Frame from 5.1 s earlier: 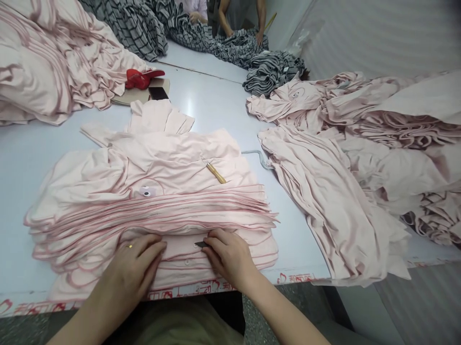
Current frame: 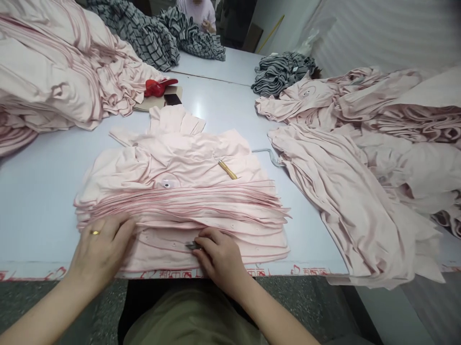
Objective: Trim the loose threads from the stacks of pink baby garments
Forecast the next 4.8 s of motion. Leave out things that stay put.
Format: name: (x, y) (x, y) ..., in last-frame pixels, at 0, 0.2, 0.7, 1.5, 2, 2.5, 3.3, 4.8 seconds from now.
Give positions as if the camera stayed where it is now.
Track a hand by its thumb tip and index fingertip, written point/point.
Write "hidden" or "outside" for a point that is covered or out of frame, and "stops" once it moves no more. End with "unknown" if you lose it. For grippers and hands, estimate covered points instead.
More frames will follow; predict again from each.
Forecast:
green thread snips: (194, 245) (183, 244) (173, 242) (153, 239) (214, 245) (264, 218) (227, 223) (234, 209)
left hand: (126, 229)/(134, 223) (128, 224)/(137, 221) (123, 250)/(139, 232) (126, 249)/(139, 240) (132, 239)/(147, 232) (132, 212)/(129, 222) (116, 222)/(119, 219) (126, 220)/(123, 221)
right hand: (197, 247)/(194, 243) (185, 246)/(184, 243) (174, 243)/(172, 242) (156, 240)/(154, 236) (209, 250)/(208, 234) (259, 225)/(260, 223) (223, 223)/(221, 222) (233, 211)/(228, 209)

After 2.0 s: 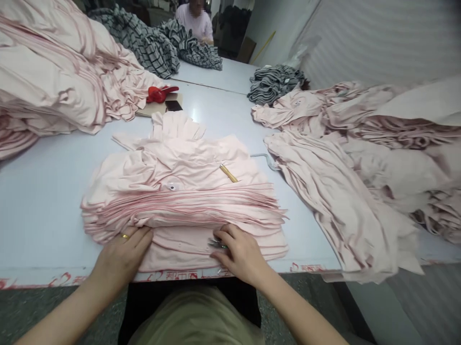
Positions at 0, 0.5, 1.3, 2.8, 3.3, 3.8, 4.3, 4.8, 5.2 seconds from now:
green thread snips: (219, 245) (265, 218) (231, 223) (236, 210) (247, 209) (247, 210) (244, 202) (254, 210) (246, 210)
stack of pink baby garments: (184, 203) (183, 204) (186, 203) (185, 203) (178, 195) (183, 198) (182, 196) (180, 194) (188, 196)
left hand: (140, 240)/(154, 234) (141, 214)/(137, 223) (125, 224)/(127, 221) (135, 222)/(130, 223) unknown
right hand: (214, 250)/(212, 235) (260, 225)/(261, 223) (227, 223)/(225, 223) (236, 212)/(231, 210) (250, 213)/(244, 202) (253, 215)/(243, 206) (251, 202)/(244, 193) (259, 213)/(248, 202) (252, 206)/(248, 205)

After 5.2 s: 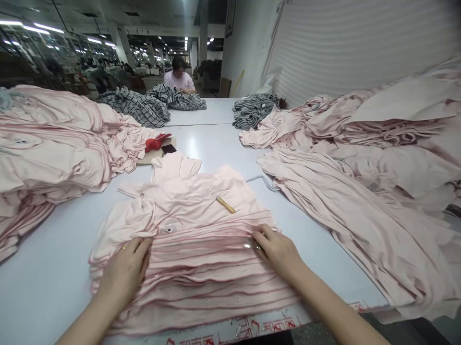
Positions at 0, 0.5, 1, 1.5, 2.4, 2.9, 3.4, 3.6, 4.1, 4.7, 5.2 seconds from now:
green thread snips: (254, 246) (256, 245) (247, 231) (244, 232) (263, 253) (255, 238) (300, 236) (299, 233) (306, 238) stops
gold pen-shaped tool: (225, 205) (225, 205) (225, 205) (225, 205) (225, 205) (225, 205) (225, 205) (225, 205) (237, 199) (270, 258) (271, 247)
stack of pink baby garments: (191, 244) (191, 244) (184, 242) (185, 241) (178, 236) (178, 235) (195, 230) stops
left hand: (146, 249)/(151, 241) (139, 256)/(147, 253) (145, 266)/(149, 262) (146, 243)/(148, 243) unknown
right hand: (259, 241)/(255, 241) (256, 246)/(246, 239) (250, 231)/(247, 228) (255, 230)/(250, 231) (271, 251)/(262, 247) (263, 243)/(256, 241) (308, 242)/(303, 231) (309, 240)/(302, 227) (239, 203)/(236, 197) (277, 263)/(269, 243) (281, 259)/(268, 241)

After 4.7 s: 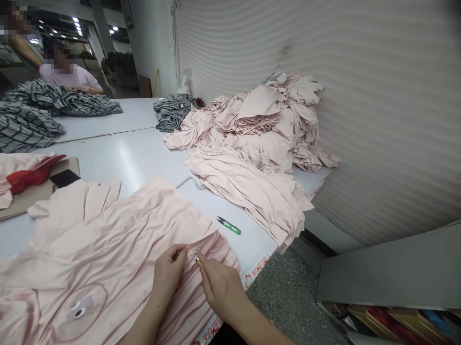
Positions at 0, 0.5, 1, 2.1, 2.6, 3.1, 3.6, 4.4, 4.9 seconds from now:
gold pen-shaped tool: (201, 265) (200, 253) (185, 279) (184, 275) (173, 298) (171, 290) (145, 316) (140, 333) (132, 329)
left hand: (187, 248)/(189, 249) (187, 250)/(191, 255) (167, 268)/(170, 267) (166, 263)/(169, 266) (148, 292)/(153, 287) (152, 283)/(157, 283) (125, 311)/(132, 302) (114, 329)/(115, 322) outside
right hand: (204, 270)/(196, 252) (207, 264)/(196, 250) (190, 285)/(181, 270) (192, 287)/(181, 269) (174, 308)/(166, 297) (175, 303)/(163, 283) (151, 334)/(143, 308) outside/(131, 329) outside/(133, 317)

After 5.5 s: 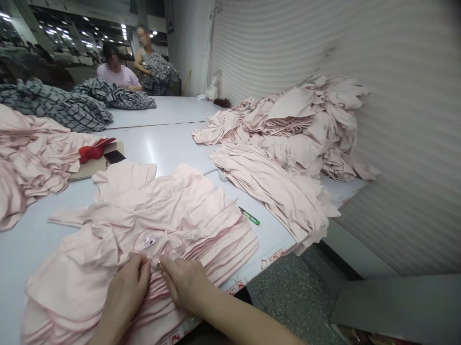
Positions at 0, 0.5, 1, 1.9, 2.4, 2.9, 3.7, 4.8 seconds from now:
gold pen-shaped tool: (161, 267) (230, 230) (235, 232) (230, 242) (227, 248) (217, 251) (201, 256) hidden
left hand: (139, 259)/(140, 265) (214, 240)/(216, 240) (216, 230)/(217, 226) (220, 236)/(224, 231) (203, 244)/(204, 243) (209, 247)/(213, 242) (186, 255)/(188, 255) (172, 272)/(176, 268)
right hand: (165, 279)/(159, 267) (235, 233)/(229, 225) (238, 231)/(231, 226) (235, 244)/(224, 229) (232, 251)/(220, 241) (225, 255)/(213, 237) (211, 267)/(199, 250) (194, 285)/(183, 269)

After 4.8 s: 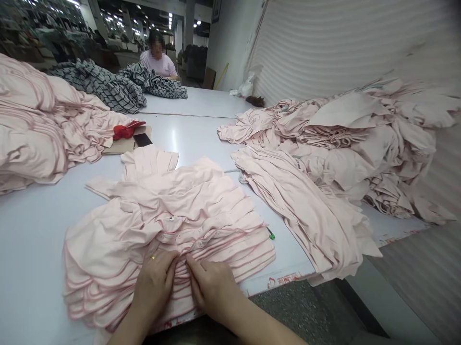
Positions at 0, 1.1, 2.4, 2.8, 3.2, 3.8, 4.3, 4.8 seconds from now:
gold pen-shaped tool: hidden (195, 280) (167, 278) (158, 267) (156, 266) (186, 240) (208, 222) (238, 206)
stack of pink baby garments: (171, 238) (171, 238) (171, 238) (171, 238) (171, 238) (171, 238) (160, 224) (171, 208)
left hand: (176, 259)/(180, 257) (170, 246)/(173, 246) (145, 264)/(149, 266) (145, 261)/(149, 259) (146, 268)/(153, 262) (151, 257)/(155, 261) (143, 214)/(141, 218) (202, 224)/(205, 222)
right hand: (195, 279)/(187, 259) (203, 291)/(190, 272) (172, 284)/(164, 274) (165, 287)/(160, 262) (164, 284)/(160, 262) (177, 280)/(168, 257) (209, 226)/(204, 216) (239, 210)/(231, 202)

